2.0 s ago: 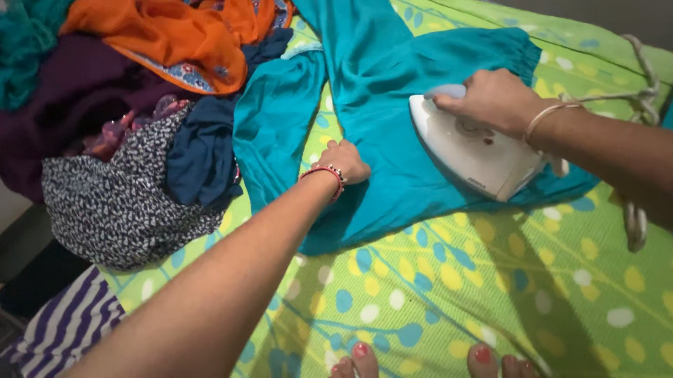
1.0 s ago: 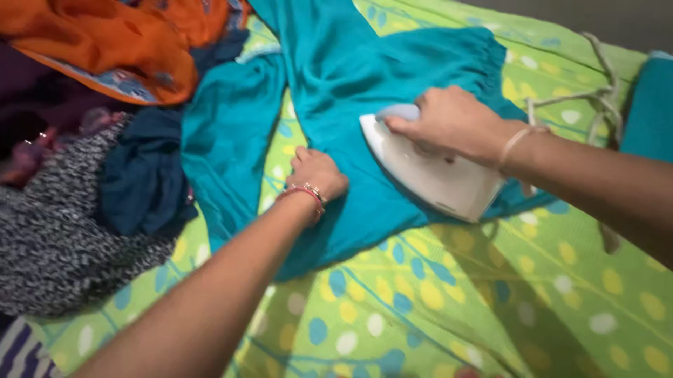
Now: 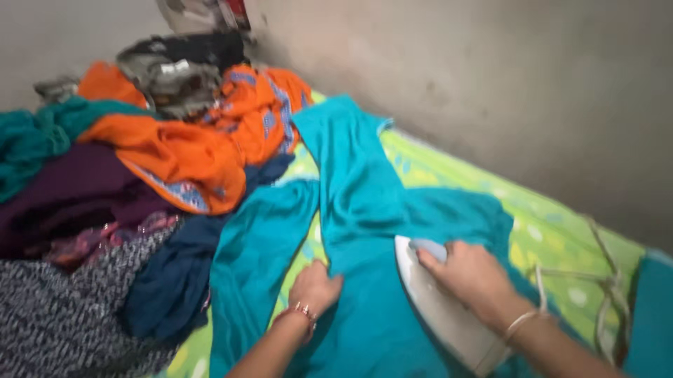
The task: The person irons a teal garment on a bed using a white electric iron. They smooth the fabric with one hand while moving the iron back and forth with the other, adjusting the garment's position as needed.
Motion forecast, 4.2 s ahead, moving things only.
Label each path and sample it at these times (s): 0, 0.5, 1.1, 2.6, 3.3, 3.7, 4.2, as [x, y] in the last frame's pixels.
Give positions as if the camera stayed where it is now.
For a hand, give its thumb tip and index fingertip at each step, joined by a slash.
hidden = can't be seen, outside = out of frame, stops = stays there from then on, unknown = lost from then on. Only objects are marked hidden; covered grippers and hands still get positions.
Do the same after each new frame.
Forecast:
white electric iron: [447, 299] [416, 262] [442, 265] [467, 269] [466, 261] [471, 248] [443, 263]
teal trousers: [363, 273] [369, 245] [373, 241] [375, 230] [377, 229] [388, 227] [396, 224]
left hand: [341, 277]/[321, 271] [332, 283]/[323, 274] [358, 277]/[341, 267] [342, 221]/[325, 221] [346, 233]/[334, 228] [346, 234]/[346, 218] [375, 238]/[376, 219]
right hand: [421, 251]/[449, 262] [406, 237]/[435, 246] [445, 259]/[474, 263] [464, 255]/[494, 265] [466, 259]/[493, 265] [470, 227]/[500, 242] [447, 250]/[476, 259]

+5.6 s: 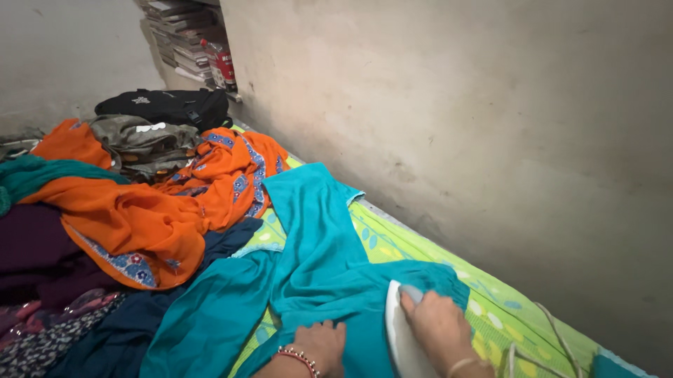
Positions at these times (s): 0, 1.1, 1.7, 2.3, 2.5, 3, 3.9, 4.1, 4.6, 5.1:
white electric iron: [410, 332] [459, 351] outside outside outside [561, 361] [533, 349] [488, 342] [409, 333] [367, 334]
teal trousers: [342, 310] [352, 316] [369, 316] [359, 308] [361, 303] [402, 265] [387, 283] [390, 284] [361, 280] [364, 275]
left hand: [337, 370]/[337, 329] outside/[367, 335] outside/[364, 336] outside/[399, 289] [414, 377]/[403, 293] [435, 214]/[415, 196] [462, 355]/[459, 340] [376, 295]/[366, 281] [311, 307]/[314, 319] [294, 373]/[281, 367]
right hand: [401, 291]/[425, 308] [439, 297]/[466, 323] [473, 348]/[503, 373] [473, 359]/outside outside [576, 343]/[610, 367] [552, 343]/[574, 354] [499, 330]/[526, 345] [409, 309]/[437, 321] [357, 306]/[383, 311]

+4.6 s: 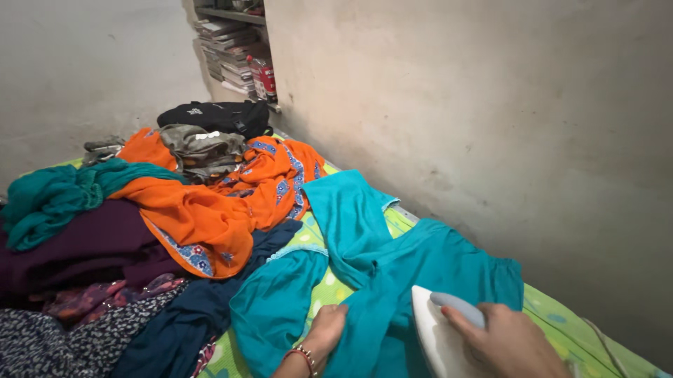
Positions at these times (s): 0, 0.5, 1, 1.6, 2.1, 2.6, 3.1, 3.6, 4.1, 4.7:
white electric iron: [450, 336] [407, 335] [370, 348] [412, 336] [431, 348] [459, 333] [403, 344] [367, 350] [395, 336] [342, 352]
teal trousers: [397, 283] [393, 273] [384, 281] [379, 282] [387, 289] [394, 294] [380, 285] [379, 278] [388, 279] [396, 279]
left hand: [348, 306]/[350, 319] [333, 368]/[319, 362] [275, 356]/[269, 366] [310, 328]/[304, 324] [354, 350]/[347, 337] outside [331, 364]/[325, 356] [314, 352]/[307, 348] [306, 343]/[300, 339] [296, 339]/[287, 336]
right hand: [451, 311]/[479, 327] [397, 306]/[422, 313] [370, 339]/[393, 336] [410, 321]/[431, 317] [424, 321]/[448, 328] [456, 306]/[480, 323] [407, 334]/[428, 332] [378, 348]/[395, 345] [391, 314]/[412, 321] [344, 354]/[369, 346]

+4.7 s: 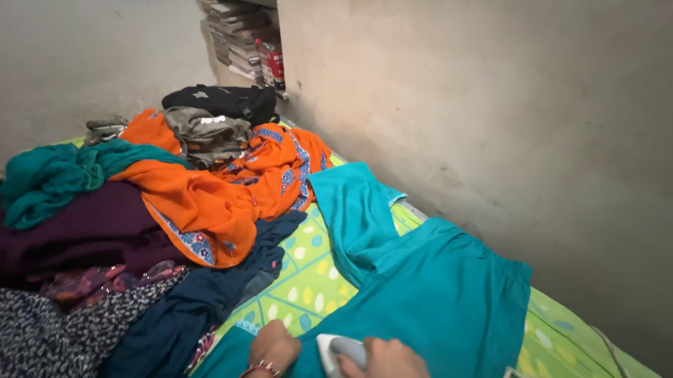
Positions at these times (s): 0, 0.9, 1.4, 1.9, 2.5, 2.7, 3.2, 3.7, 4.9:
white electric iron: [342, 355] [402, 316] [316, 362] [398, 321] [331, 367] [386, 353] [418, 313] [343, 353] [444, 361]
teal trousers: [410, 289] [415, 251] [407, 265] [407, 265] [407, 265] [407, 265] [407, 265] [407, 265] [409, 298]
left hand: [294, 339]/[285, 336] [322, 346]/[313, 335] [294, 298]/[278, 287] [320, 322]/[313, 314] [302, 297]/[302, 292] [329, 314]/[323, 316] [327, 341]/[322, 341] [312, 312]/[311, 314] [322, 333]/[312, 334]
right hand: [345, 358]/[371, 350] [383, 276]/[406, 278] [314, 372]/[343, 362] [386, 291]/[397, 288] [330, 368]/[353, 357] [378, 334]/[398, 327] [391, 265]/[417, 281] [345, 358]/[370, 349] [447, 349]/[477, 363]

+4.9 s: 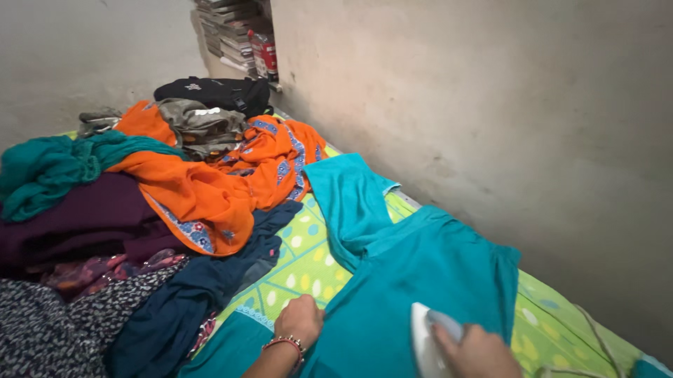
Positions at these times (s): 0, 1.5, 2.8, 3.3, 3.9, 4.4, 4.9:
white electric iron: [436, 340] [329, 348] [343, 324] [377, 328] [415, 305] [453, 342] [434, 348]
left hand: [319, 315]/[310, 315] [296, 306]/[299, 305] [295, 288]/[294, 280] [336, 286]/[334, 279] [368, 319]/[358, 282] [365, 321]/[352, 287] [359, 331]/[332, 303]
right hand: [440, 328]/[468, 342] [332, 351]/[359, 342] [333, 302]/[363, 308] [373, 305]/[403, 314] [393, 251]/[420, 271] [445, 304]/[472, 330] [439, 335]/[466, 345]

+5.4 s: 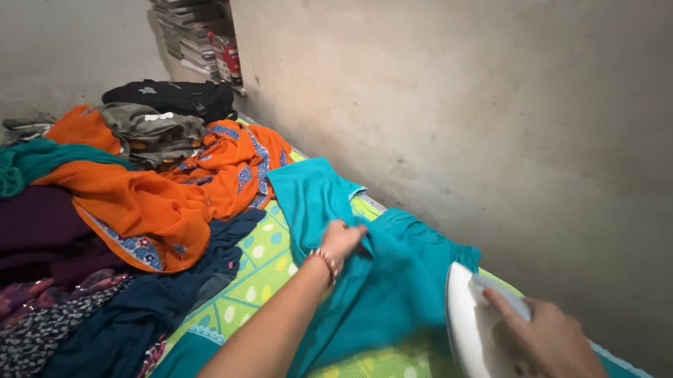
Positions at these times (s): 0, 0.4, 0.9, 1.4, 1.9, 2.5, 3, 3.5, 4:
white electric iron: [486, 325] [499, 317] [480, 318] [426, 319] [365, 322] [356, 315] [360, 328] [361, 319] [344, 355]
teal trousers: [373, 273] [371, 264] [383, 272] [363, 275] [351, 265] [357, 256] [358, 272] [360, 259] [364, 276]
left hand: [368, 227]/[355, 228] [377, 327]/[376, 295] [421, 341]/[408, 330] outside/[234, 360] [201, 364]/[203, 359] [257, 340]/[256, 357] [264, 322]/[257, 336] outside/[311, 370] [304, 376]/[290, 338]
right hand: [494, 293]/[522, 319] [507, 287]/[528, 316] [488, 291]/[519, 315] [421, 284]/[450, 311] [359, 295]/[382, 302] [338, 277]/[368, 296] [358, 308]/[381, 313] [345, 280]/[374, 303] [347, 346]/[370, 341]

